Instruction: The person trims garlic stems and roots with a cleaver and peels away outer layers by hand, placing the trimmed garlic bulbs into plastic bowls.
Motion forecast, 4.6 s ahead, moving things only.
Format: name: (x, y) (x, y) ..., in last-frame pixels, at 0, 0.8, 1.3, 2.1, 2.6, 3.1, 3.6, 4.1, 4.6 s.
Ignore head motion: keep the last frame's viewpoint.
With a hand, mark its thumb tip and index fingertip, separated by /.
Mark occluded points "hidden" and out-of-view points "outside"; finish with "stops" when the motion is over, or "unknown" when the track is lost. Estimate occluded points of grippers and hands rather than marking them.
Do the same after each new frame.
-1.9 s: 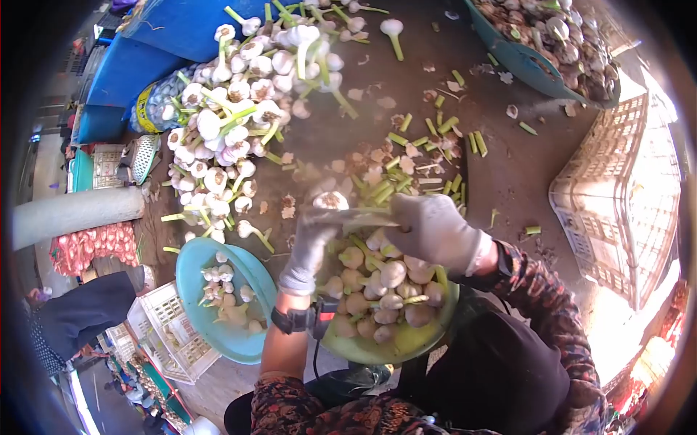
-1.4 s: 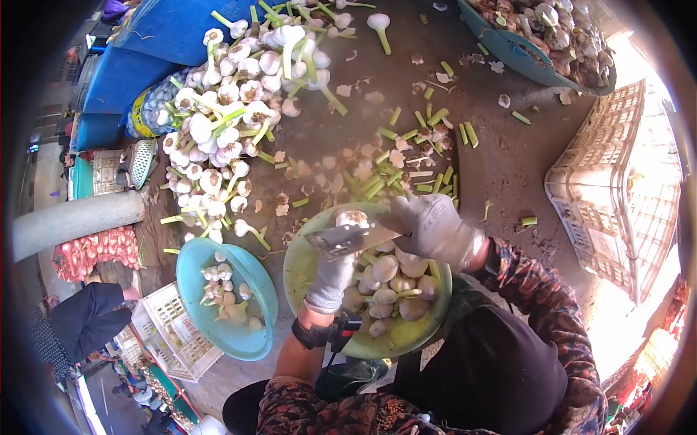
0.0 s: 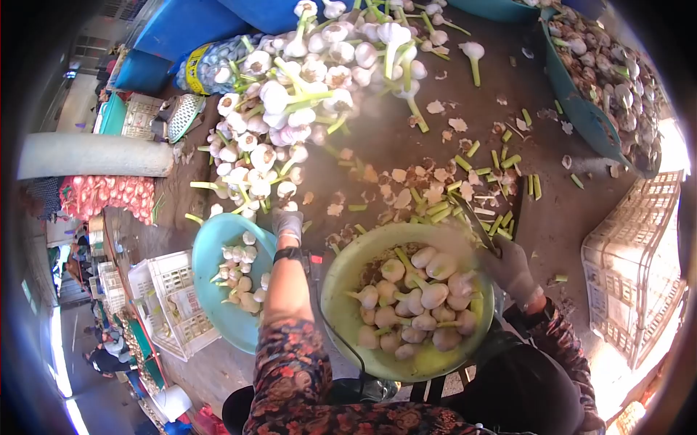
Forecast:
steel cleaver: (475, 223) (489, 212) (499, 203) (478, 224) (485, 222) (439, 230) (451, 245) (499, 206) (473, 216)
white garlic bulb: (289, 208) (424, 277) (385, 235) hidden hidden hidden hidden hidden hidden
white garlic bulb: (286, 189) (286, 189) (286, 189) (313, 187) (382, 209) (432, 208) (441, 225) (407, 224) (415, 286)
left hand: (293, 209)/(287, 206) (462, 281)/(451, 258) (400, 244)/(401, 232) (314, 200)/(306, 187) (389, 218)/(374, 201) (440, 241)/(457, 230) (446, 254)/(450, 243) (422, 229)/(410, 209) (423, 319)/(423, 263)
right hand: (481, 249)/(490, 250) (480, 233)/(486, 226) (499, 224)/(495, 222) (480, 249)/(482, 247) (487, 246)/(486, 243) (478, 246)/(489, 238) (476, 245)/(488, 240) (503, 232)/(505, 235) (482, 246)/(487, 243)

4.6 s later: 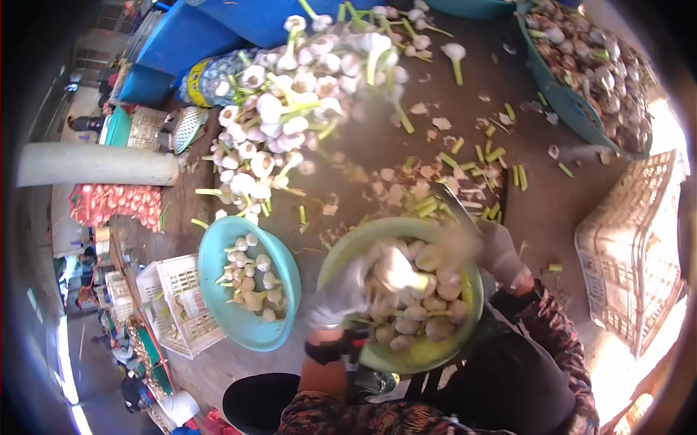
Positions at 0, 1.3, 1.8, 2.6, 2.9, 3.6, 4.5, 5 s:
steel cleaver: (455, 207) (440, 203) (480, 177) (428, 241) (502, 215) (477, 234) (407, 235) (431, 244)
white garlic bulb: hidden (354, 206) (444, 216) (429, 225) (432, 249) hidden hidden hidden
white garlic bulb: (307, 167) (307, 167) (307, 167) (307, 167) (307, 167) (307, 167) (401, 219) (423, 227)
left hand: (400, 298)/(401, 248) (351, 191)/(351, 196) (430, 203)/(437, 200) (440, 248)/(441, 229) (454, 262)/(442, 238) (244, 211)/(235, 222) (412, 244)/(420, 228) (440, 249)/(434, 228)
right hand: (465, 235)/(471, 232) (452, 227)/(461, 228) (478, 206)/(467, 214) (472, 254)/(477, 247) (501, 223)/(505, 223) (483, 246)/(491, 248) (449, 237)/(451, 226) (462, 244)/(466, 232)

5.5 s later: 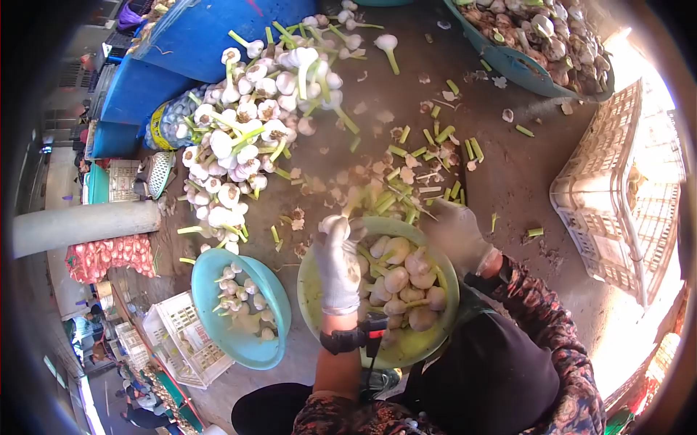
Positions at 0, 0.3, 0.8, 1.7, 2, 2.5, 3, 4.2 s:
steel cleaver: (412, 203) (414, 205) (418, 207) (423, 197) (425, 193) (421, 202) (418, 211) (491, 151)
white garlic bulb: hidden hidden (260, 184) (366, 241) (357, 217) (340, 240) hidden hidden
left hand: (346, 219)/(344, 218) (345, 228)/(357, 222) (263, 185)/(258, 185) (387, 249)/(375, 227) (372, 221)/(355, 202) (354, 247)/(354, 228) (257, 149)/(241, 158) (441, 124)/(437, 124)
right hand: (423, 220)/(433, 217) (430, 212)/(435, 209) (430, 223)/(439, 224) (435, 207)/(441, 203) (440, 215)/(446, 214) (421, 219)/(428, 218) (420, 224)/(425, 223) (491, 186)/(490, 185)

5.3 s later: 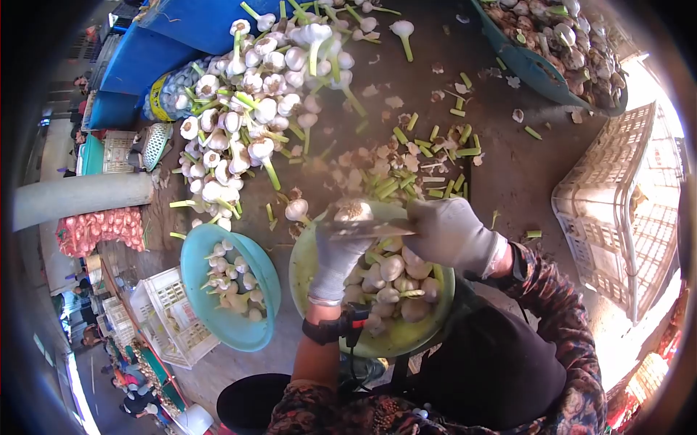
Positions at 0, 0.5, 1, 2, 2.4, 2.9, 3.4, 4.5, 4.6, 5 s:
steel cleaver: (365, 231) (385, 204) (399, 185) (351, 216) (427, 172) (392, 184) (358, 177) (413, 133) (437, 123) (388, 210)
white garlic bulb: (351, 213) (363, 252) hidden hidden hidden hidden hidden hidden hidden hidden
white garlic bulb: (296, 210) (296, 210) (297, 208) (347, 197) (316, 206) (275, 261) (329, 215) hidden hidden hidden
large white garlic bulb: (260, 149) (260, 149) (260, 149) (260, 149) (260, 149) (260, 149) (260, 149) (386, 197) (396, 199) (383, 189)
left hand: (376, 227)/(355, 204) (386, 261)/(371, 238) (285, 202)/(283, 212) (365, 217)/(355, 191) (312, 216)/(312, 197) (284, 261)/(292, 241) (305, 208)/(321, 198) (381, 186)/(371, 170) (410, 207)/(389, 182) (405, 216)/(387, 184)
right hand: (410, 235)/(418, 223) (424, 203)/(432, 193) (421, 208)/(429, 207) (393, 208)/(397, 194) (434, 192)/(438, 191) (414, 208)/(419, 204) (385, 200)/(397, 200) (403, 165)/(401, 181) (425, 158)/(418, 178) (441, 207)/(450, 200)

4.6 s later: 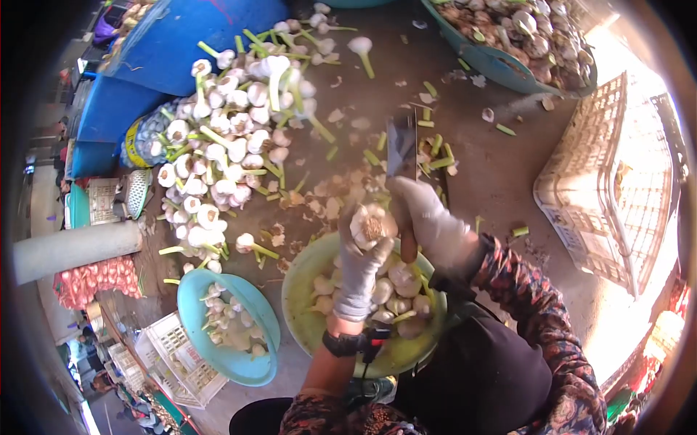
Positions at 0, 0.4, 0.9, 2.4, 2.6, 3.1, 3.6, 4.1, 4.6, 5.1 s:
steel cleaver: (402, 145) (362, 244) hidden (305, 252) (332, 253) (421, 163) (392, 158) (397, 211) (351, 197) (370, 208)
large white garlic bulb: (372, 226) (360, 218) (385, 276) (358, 318) (358, 318) (358, 318) hidden hidden hidden hidden
white garlic bulb: (244, 243) (244, 243) (244, 243) (297, 230) (320, 236) (332, 255) (314, 242) hidden hidden hidden
pinkish garlic bulb: hidden hidden hidden hidden hidden hidden hidden (232, 198) (298, 256) (348, 224)
left hand: (386, 235)/(362, 211) (382, 244)/(361, 214) (407, 282)/(396, 246) (323, 245)/(306, 219) (342, 251)/(317, 225) (351, 270)/(337, 238) (308, 239)/(311, 232) (240, 187)/(230, 191) (282, 253)/(290, 240) (335, 245)/(338, 227)
right hand: (394, 183)/(390, 203) (415, 232)/(423, 223) (438, 200)/(442, 196) (349, 249)/(356, 232) (367, 248)/(371, 229) (429, 182)/(435, 184) (380, 201)/(386, 202) (406, 227)/(412, 224) (365, 221)/(372, 216) (386, 237)/(391, 230)

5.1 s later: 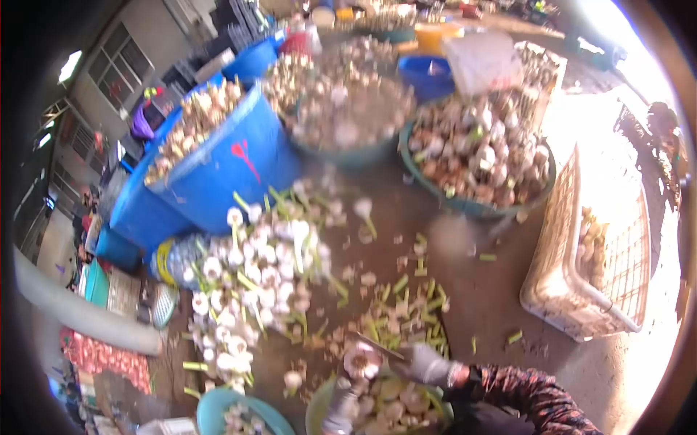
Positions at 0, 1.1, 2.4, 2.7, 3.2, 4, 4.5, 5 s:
steel cleaver: (379, 347) hidden (356, 387) (364, 389) (403, 336) (411, 345) (396, 340) (379, 334)
pinkish garlic bulb: (363, 360) (366, 389) (411, 415) stops
white garlic bulb: (292, 380) (292, 380) (359, 373) (361, 375) (343, 370) hidden hidden hidden
white garlic bulb: hidden hidden hidden hidden hidden hidden (259, 306) (305, 337)
left hand: (354, 375)/(355, 362) (388, 396)/(364, 378) (379, 383)/(359, 364) (379, 388)/(366, 373) (352, 373)/(347, 362) (259, 300)/(241, 294) (270, 303)/(257, 307) (315, 344)/(302, 325)
right hand: (393, 366)/(397, 361) (407, 358)/(407, 350) (392, 384)/(395, 371) (397, 383)/(399, 368) (414, 351)/(419, 351) (418, 354)/(425, 354) (397, 354)/(402, 353) (394, 350)/(400, 347)

